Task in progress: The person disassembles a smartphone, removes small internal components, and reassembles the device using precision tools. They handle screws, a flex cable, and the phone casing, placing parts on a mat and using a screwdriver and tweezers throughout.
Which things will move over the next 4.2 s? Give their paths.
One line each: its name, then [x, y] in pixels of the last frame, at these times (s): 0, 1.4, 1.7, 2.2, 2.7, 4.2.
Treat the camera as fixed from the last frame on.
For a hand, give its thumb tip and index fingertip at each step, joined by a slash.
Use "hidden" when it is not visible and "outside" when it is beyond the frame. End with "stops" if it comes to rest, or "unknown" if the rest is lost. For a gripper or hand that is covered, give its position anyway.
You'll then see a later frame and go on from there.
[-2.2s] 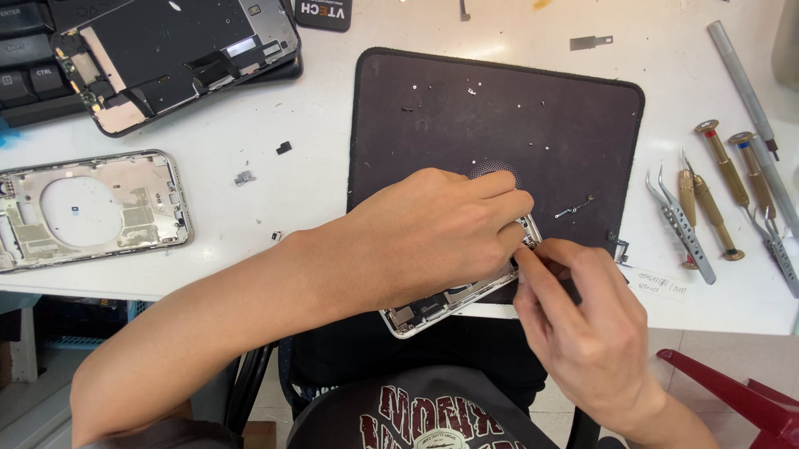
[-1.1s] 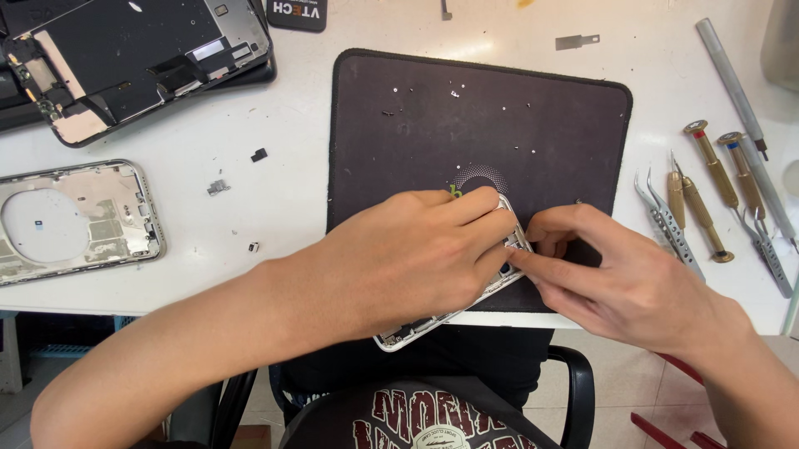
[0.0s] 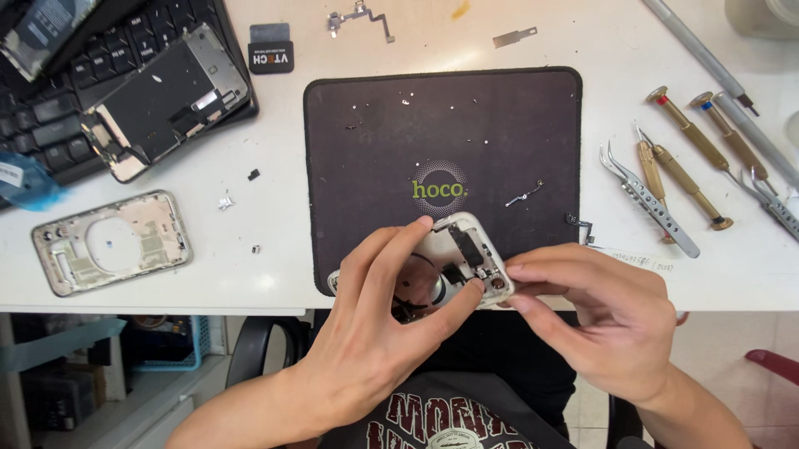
white phone housing with internal parts: [431, 274] [426, 305] [401, 367] [430, 361] [433, 360] [429, 366]
left hand: [432, 320]/[477, 288] [429, 378]/[462, 325] [394, 388]/[444, 299] [378, 368]/[467, 312] [382, 368]/[445, 292] [383, 386]/[437, 310]
right hand: [521, 297]/[521, 261] [514, 331]/[514, 301] [471, 313]/[452, 285] [447, 297]/[420, 284] [449, 339]/[420, 297] [453, 339]/[455, 305]

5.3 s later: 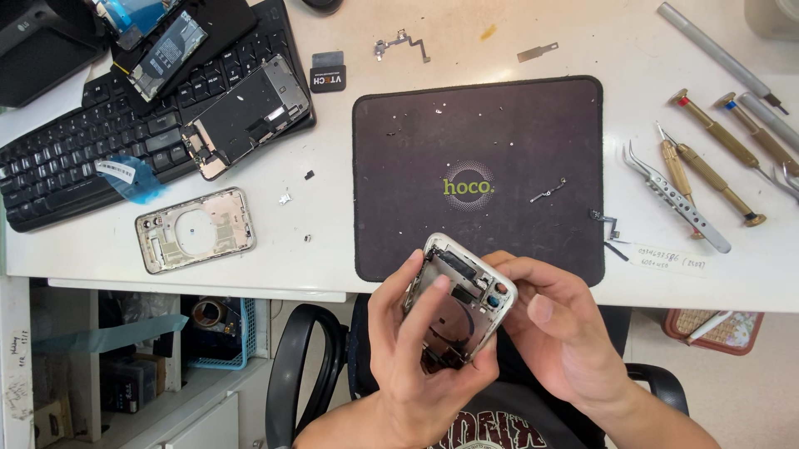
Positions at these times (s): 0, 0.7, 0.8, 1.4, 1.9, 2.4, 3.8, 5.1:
white phone housing with internal parts: [454, 307] [465, 302] [466, 303] [467, 298] [465, 289] [468, 289] [209, 223] [222, 224]
left hand: [487, 335]/[444, 280] [497, 331]/[481, 289] [504, 332]/[483, 289] [517, 332]/[492, 280] [500, 311]/[468, 268] [492, 304]/[440, 289] [237, 259]/[203, 178] [544, 329]/[535, 293]
right hand: [538, 303]/[490, 284] [535, 299]/[485, 279] [534, 298]/[486, 278] [530, 289]/[495, 273] [505, 280]/[529, 258] [499, 274]/[508, 258] [518, 269]/[519, 254] [549, 318]/[536, 322]

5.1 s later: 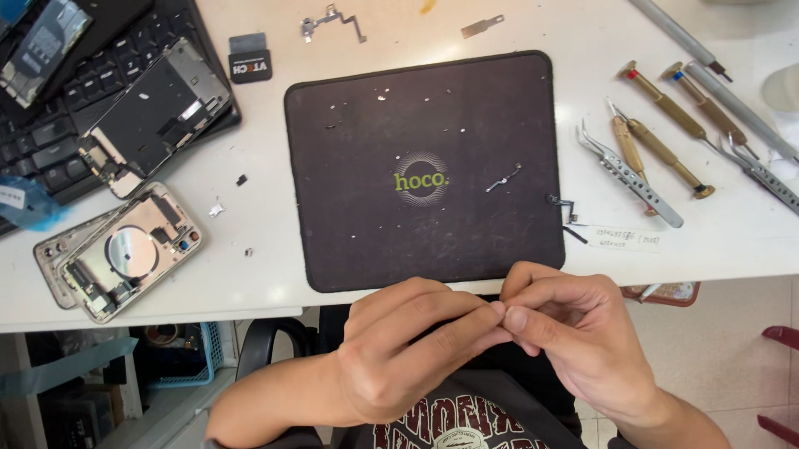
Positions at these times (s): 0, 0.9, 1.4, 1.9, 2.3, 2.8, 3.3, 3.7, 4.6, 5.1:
left hand: [511, 336]/[499, 303] [516, 351]/[501, 317] [488, 335]/[494, 313] [486, 337]/[493, 320] [493, 351]/[497, 330] [489, 353]/[494, 334] [485, 353]/[490, 340] [487, 353]/[490, 343] [488, 345]/[489, 339] [487, 340]/[485, 335]
right hand: [514, 313]/[502, 317] [519, 338]/[501, 331] [513, 327]/[512, 308] [509, 331]/[518, 310] [509, 343]/[522, 325] [499, 340]/[515, 328] [497, 343]/[512, 331] [498, 343]/[511, 331] [489, 350]/[505, 327] [499, 334]/[514, 319]

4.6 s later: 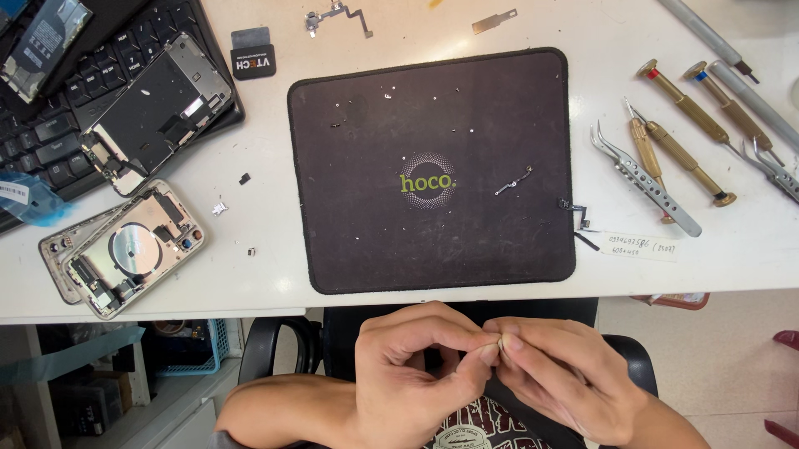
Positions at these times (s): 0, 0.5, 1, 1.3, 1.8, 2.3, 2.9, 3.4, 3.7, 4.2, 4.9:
tiny pale phone component: [501, 343] [501, 338] [499, 342] [500, 340] [506, 330] [494, 307] [493, 335] [496, 347] [497, 348] [500, 350] hidden
left hand: [491, 350]/[492, 344] [489, 345]/[488, 340] [486, 349]/[478, 349] [489, 346]/[476, 351] [488, 341]/[484, 342] [485, 321]/[494, 288] [486, 344]/[486, 323] [490, 358]/[486, 334] [490, 361]/[490, 337] [492, 365]/[491, 337] [434, 263]/[432, 254]
right hand: [492, 353]/[509, 332] [503, 338]/[518, 324] [501, 342]/[511, 329] [501, 334]/[508, 324] [512, 330]/[513, 319] [513, 309]/[498, 299] [515, 329]/[496, 327] [514, 342]/[497, 335] [512, 343]/[499, 336] [517, 343]/[502, 340] [756, 213]/[773, 202]

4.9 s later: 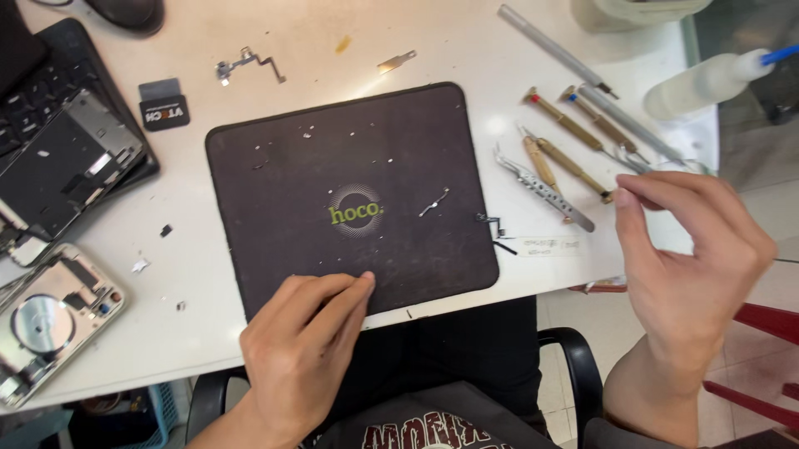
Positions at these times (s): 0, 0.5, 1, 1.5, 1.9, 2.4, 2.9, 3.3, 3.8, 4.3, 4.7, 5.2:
silver craft knife: [558, 51] [558, 51] [558, 51] [558, 51] [532, 41] [554, 251] [429, 349] [434, 334] [439, 333] [440, 324] [445, 331] [450, 334]
left hand: [367, 286]/[363, 278] [368, 292]/[366, 268] [380, 298]/[371, 266] [367, 298]/[367, 275] [348, 310]/[348, 289] [350, 321]/[344, 300] [355, 337]/[345, 324] [349, 342]/[348, 321] [343, 349]/[354, 309] stops
right hand: [621, 197]/[629, 186] [682, 171]/[688, 164] [571, 196]/[584, 167] [609, 153]/[615, 133] [576, 93]/[574, 86] [539, 223]/[535, 209] [424, 359]/[425, 338] [424, 344]/[417, 323] [423, 339]/[416, 323] [421, 327]/[416, 314] [420, 328]/[416, 316] [427, 328]/[423, 316]

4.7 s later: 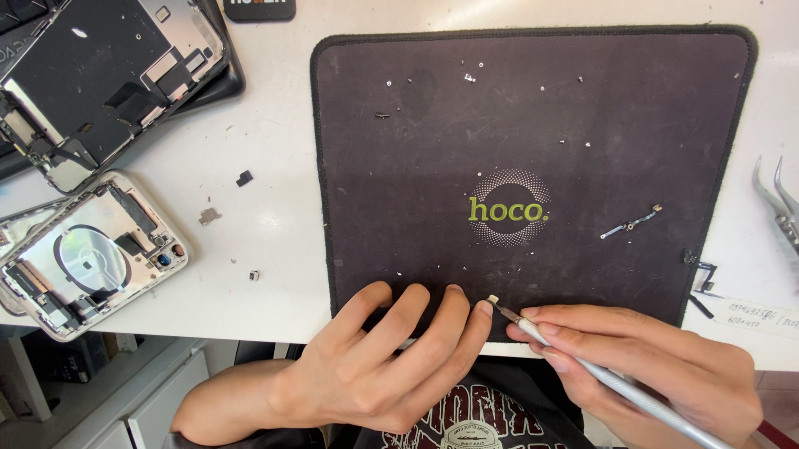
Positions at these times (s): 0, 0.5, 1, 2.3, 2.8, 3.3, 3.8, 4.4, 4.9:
white phone housing with internal parts: [95, 256] [95, 256] [95, 256] [95, 256] [95, 256] [95, 256] [95, 256] [95, 256] [73, 246]
silver craft knife: [605, 378] [609, 382] [613, 383] outside outside [775, 216] stops
left hand: [457, 352]/[479, 305] [462, 348]/[484, 306] [463, 348]/[485, 306] [492, 327]/[493, 324] [459, 385]/[461, 380] [511, 406]/[523, 390] [458, 397]/[475, 392] [258, 344]/[166, 288] [158, 276]/[37, 183]
right hand: [551, 342]/[549, 325] [560, 345]/[560, 329] [558, 346]/[559, 330] outside outside [567, 442]/[605, 448] [481, 415]/[496, 436] [465, 380]/[477, 391] [543, 334]/[559, 339]

